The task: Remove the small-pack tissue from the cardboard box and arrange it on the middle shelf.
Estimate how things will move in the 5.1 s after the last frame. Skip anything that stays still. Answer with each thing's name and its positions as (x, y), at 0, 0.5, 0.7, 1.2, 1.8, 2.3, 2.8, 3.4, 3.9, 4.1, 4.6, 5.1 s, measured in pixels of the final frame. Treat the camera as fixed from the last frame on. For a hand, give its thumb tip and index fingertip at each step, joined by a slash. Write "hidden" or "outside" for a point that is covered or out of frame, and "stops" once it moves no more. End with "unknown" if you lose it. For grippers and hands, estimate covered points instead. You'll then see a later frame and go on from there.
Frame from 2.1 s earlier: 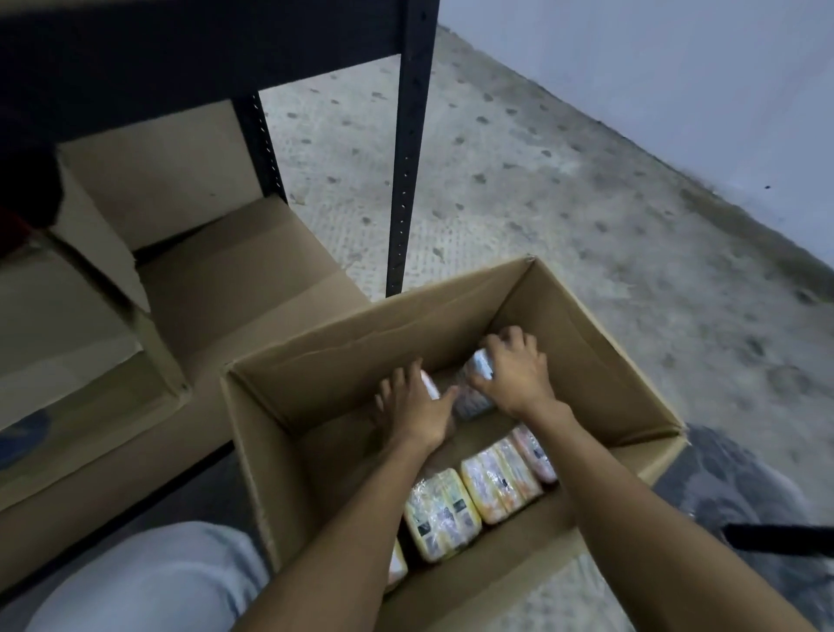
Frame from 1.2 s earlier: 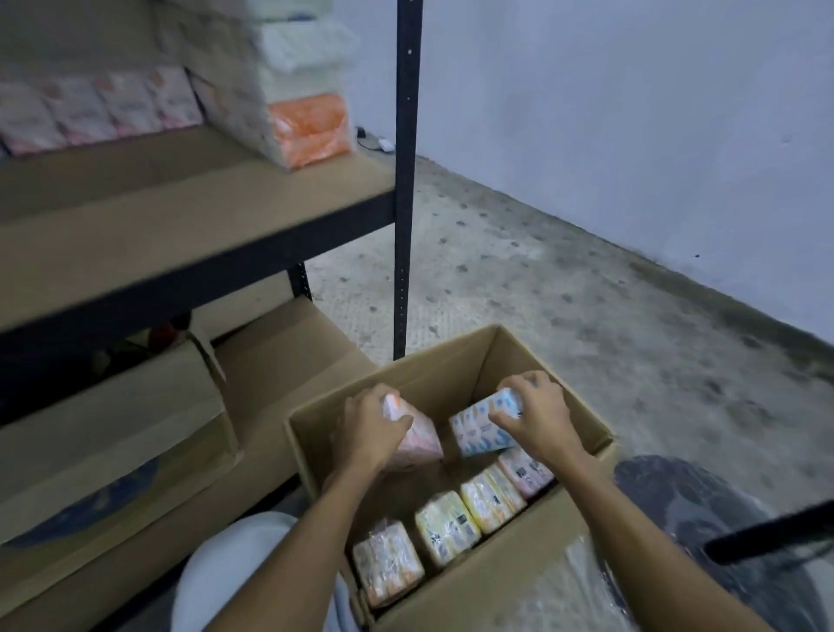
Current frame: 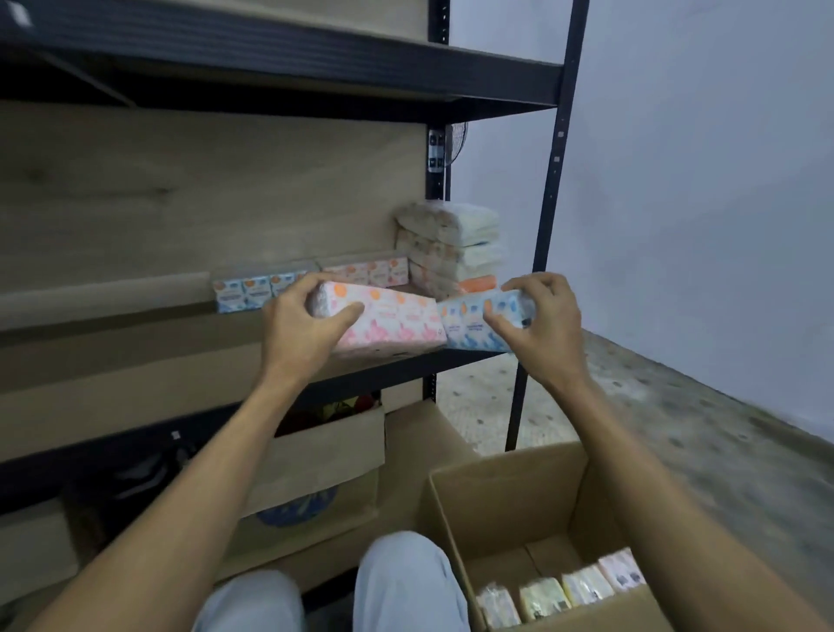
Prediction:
pink tissue multipack: (378, 319) (305, 326) (298, 329) (290, 334) (273, 333) (265, 325) (267, 316) (267, 309) (268, 309) (267, 309) (272, 302) (272, 302)
blue tissue multipack: (485, 321) (401, 316) (387, 317) (383, 318) (397, 311) (388, 297) (381, 289) (376, 283) stops
left hand: (362, 307)/(345, 286) (284, 324)/(270, 301) (277, 332)/(266, 311) (279, 335)/(271, 303) (295, 324)/(284, 294) (278, 316)/(278, 284) (282, 309)/(283, 281) (280, 304)/(283, 278) (281, 303)/(284, 275) (282, 302)/(284, 274) (298, 302)/(297, 276) (373, 345)/(369, 319)
right hand: (488, 311)/(503, 288) (404, 310)/(422, 289) (390, 325)/(407, 298) (378, 313)/(396, 286) (370, 321)/(373, 287) (376, 312)/(364, 278) (367, 307)/(361, 274) (363, 300)/(356, 267) (363, 299)/(354, 266) (364, 299)/(354, 264) (361, 305)/(356, 278) (395, 355)/(397, 329)

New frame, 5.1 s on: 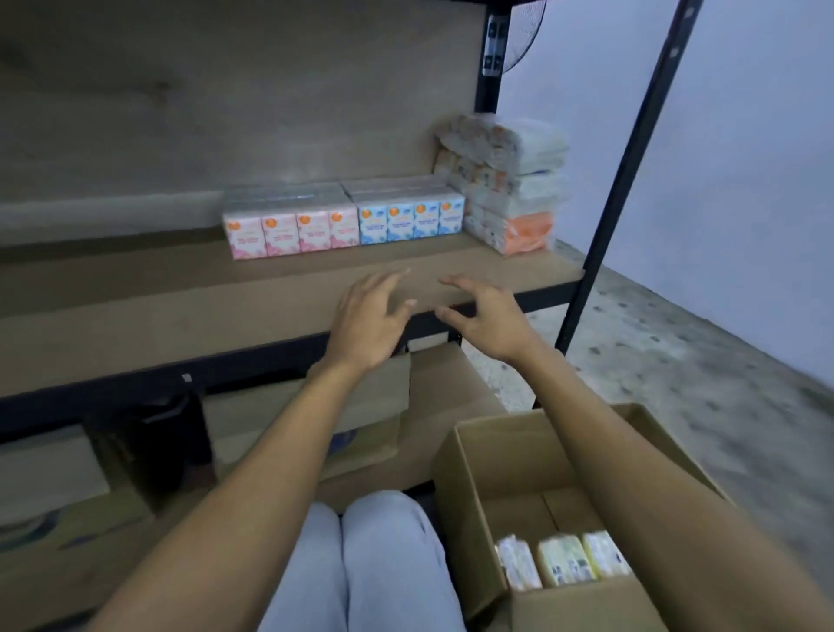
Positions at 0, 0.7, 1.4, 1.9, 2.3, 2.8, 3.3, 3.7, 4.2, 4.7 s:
yellow tissue multipack: (517, 563) (517, 563) (518, 586) (521, 593) (520, 569) (523, 494) (526, 391) (509, 297) (364, 282) (309, 279)
yellow tissue multipack: (564, 559) (564, 559) (569, 582) (569, 576) (573, 555) (607, 495) (657, 400) (660, 306) (490, 280) (428, 266)
left hand: (413, 296)/(409, 264) (537, 488)/(527, 457) (532, 551)/(520, 544) (539, 554)/(523, 557) (537, 535)/(528, 544) (544, 463)/(544, 458) (521, 352)/(528, 345) (485, 252)/(492, 242) (345, 256)/(350, 238) (293, 294)/(298, 273)
right hand: (437, 309)/(441, 278) (539, 489)/(545, 463) (538, 568)/(537, 538) (546, 581)/(543, 550) (563, 563)/(556, 532) (602, 494)/(593, 460) (663, 400)/(655, 356) (664, 309)/(664, 256) (505, 291)/(509, 249) (455, 300)/(452, 252)

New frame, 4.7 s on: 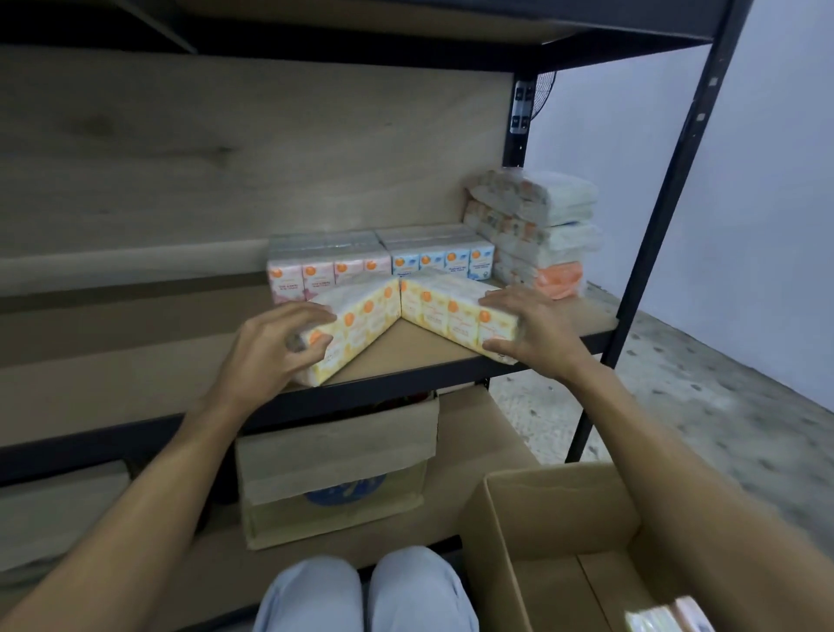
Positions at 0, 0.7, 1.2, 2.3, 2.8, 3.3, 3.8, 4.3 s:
yellow tissue multipack: (347, 326) (327, 319) (320, 307) (332, 296) stops
yellow tissue multipack: (459, 314) (472, 308) (469, 289) (457, 278) stops
left hand: (331, 340)/(336, 319) (367, 315)/(355, 279) (332, 313)/(344, 277) (353, 295)/(358, 264) (356, 294)/(358, 261) (377, 290)/(377, 259) (499, 369)/(501, 345) (602, 516)/(597, 491)
right hand: (485, 346)/(482, 300) (427, 308)/(444, 276) (448, 299)/(440, 263) (441, 287)/(434, 254) (440, 286)/(433, 253) (456, 289)/(452, 258) (534, 367)/(534, 348) (631, 545)/(632, 524)

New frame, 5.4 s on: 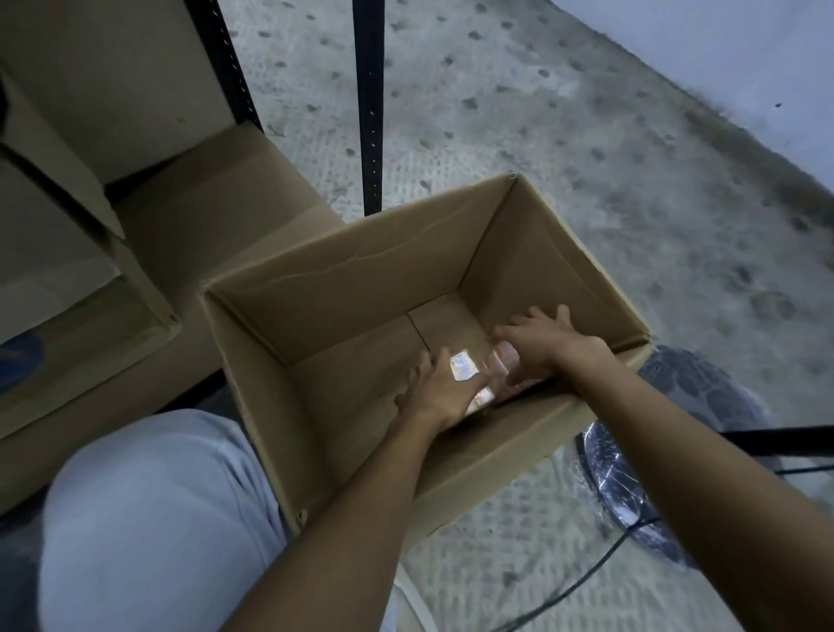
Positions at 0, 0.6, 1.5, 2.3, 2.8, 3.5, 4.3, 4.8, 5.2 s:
yellow tissue multipack: (467, 382) (430, 388) (165, 376) hidden hidden hidden hidden hidden hidden
pink tissue multipack: (508, 369) (496, 378) (506, 331) hidden hidden hidden hidden hidden hidden
left hand: (498, 367)/(456, 349) (438, 368)/(432, 358) (181, 236)/(178, 199) unknown
right hand: (505, 378)/(489, 336) (500, 373)/(479, 343) (518, 283)/(473, 188) unknown

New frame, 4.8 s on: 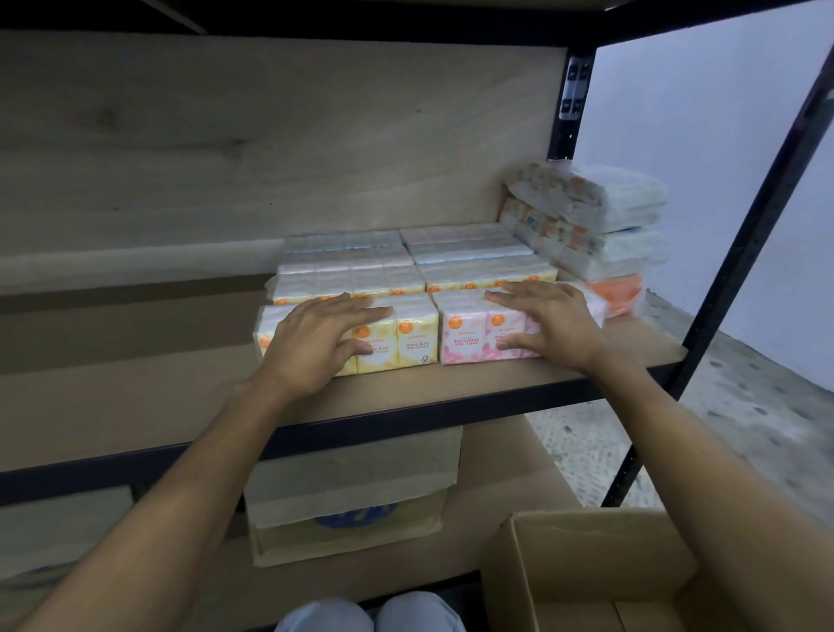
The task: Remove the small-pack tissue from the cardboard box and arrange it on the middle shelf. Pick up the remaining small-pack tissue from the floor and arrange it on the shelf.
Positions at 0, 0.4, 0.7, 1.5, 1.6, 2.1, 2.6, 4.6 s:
left hand: (370, 342)/(387, 303) (373, 337)/(388, 298) (374, 333)/(387, 297) (376, 337)/(388, 295) (378, 336)/(388, 292) (331, 378)/(330, 329) (273, 512)/(272, 463) outside
right hand: (496, 342)/(490, 289) (495, 337)/(487, 286) (490, 333)/(484, 283) (490, 333)/(481, 282) (491, 332)/(482, 281) (429, 354)/(424, 305) (312, 540)/(310, 484) outside

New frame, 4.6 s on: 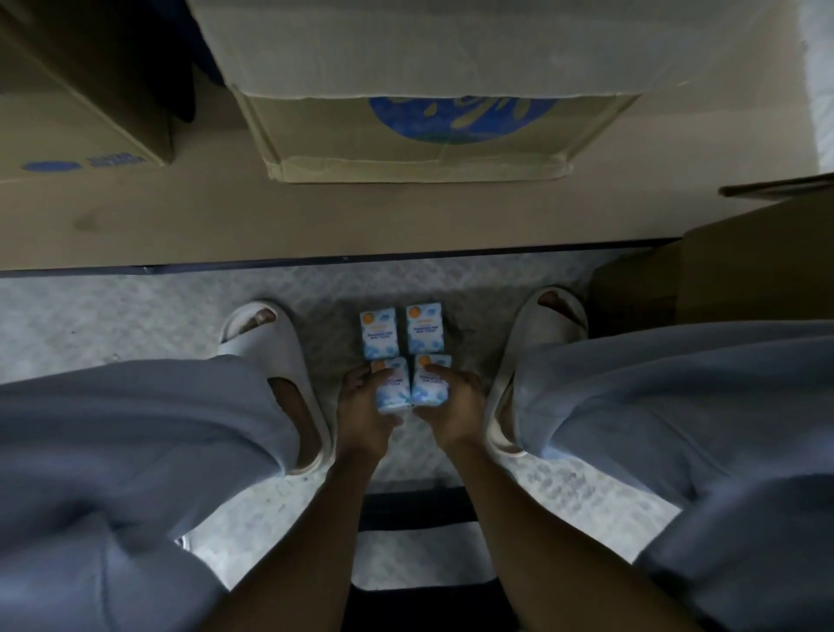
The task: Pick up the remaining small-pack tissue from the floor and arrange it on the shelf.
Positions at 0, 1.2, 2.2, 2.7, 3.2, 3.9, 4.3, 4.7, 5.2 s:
small blue tissue packet: (391, 384) (342, 367) hidden hidden hidden hidden hidden hidden hidden
small blue tissue packet: (431, 379) (442, 396) hidden hidden hidden hidden hidden hidden hidden
left hand: (392, 405)/(391, 377) (365, 384)/(348, 346) unknown
right hand: (415, 372)/(421, 366) (407, 388)/(428, 343) unknown

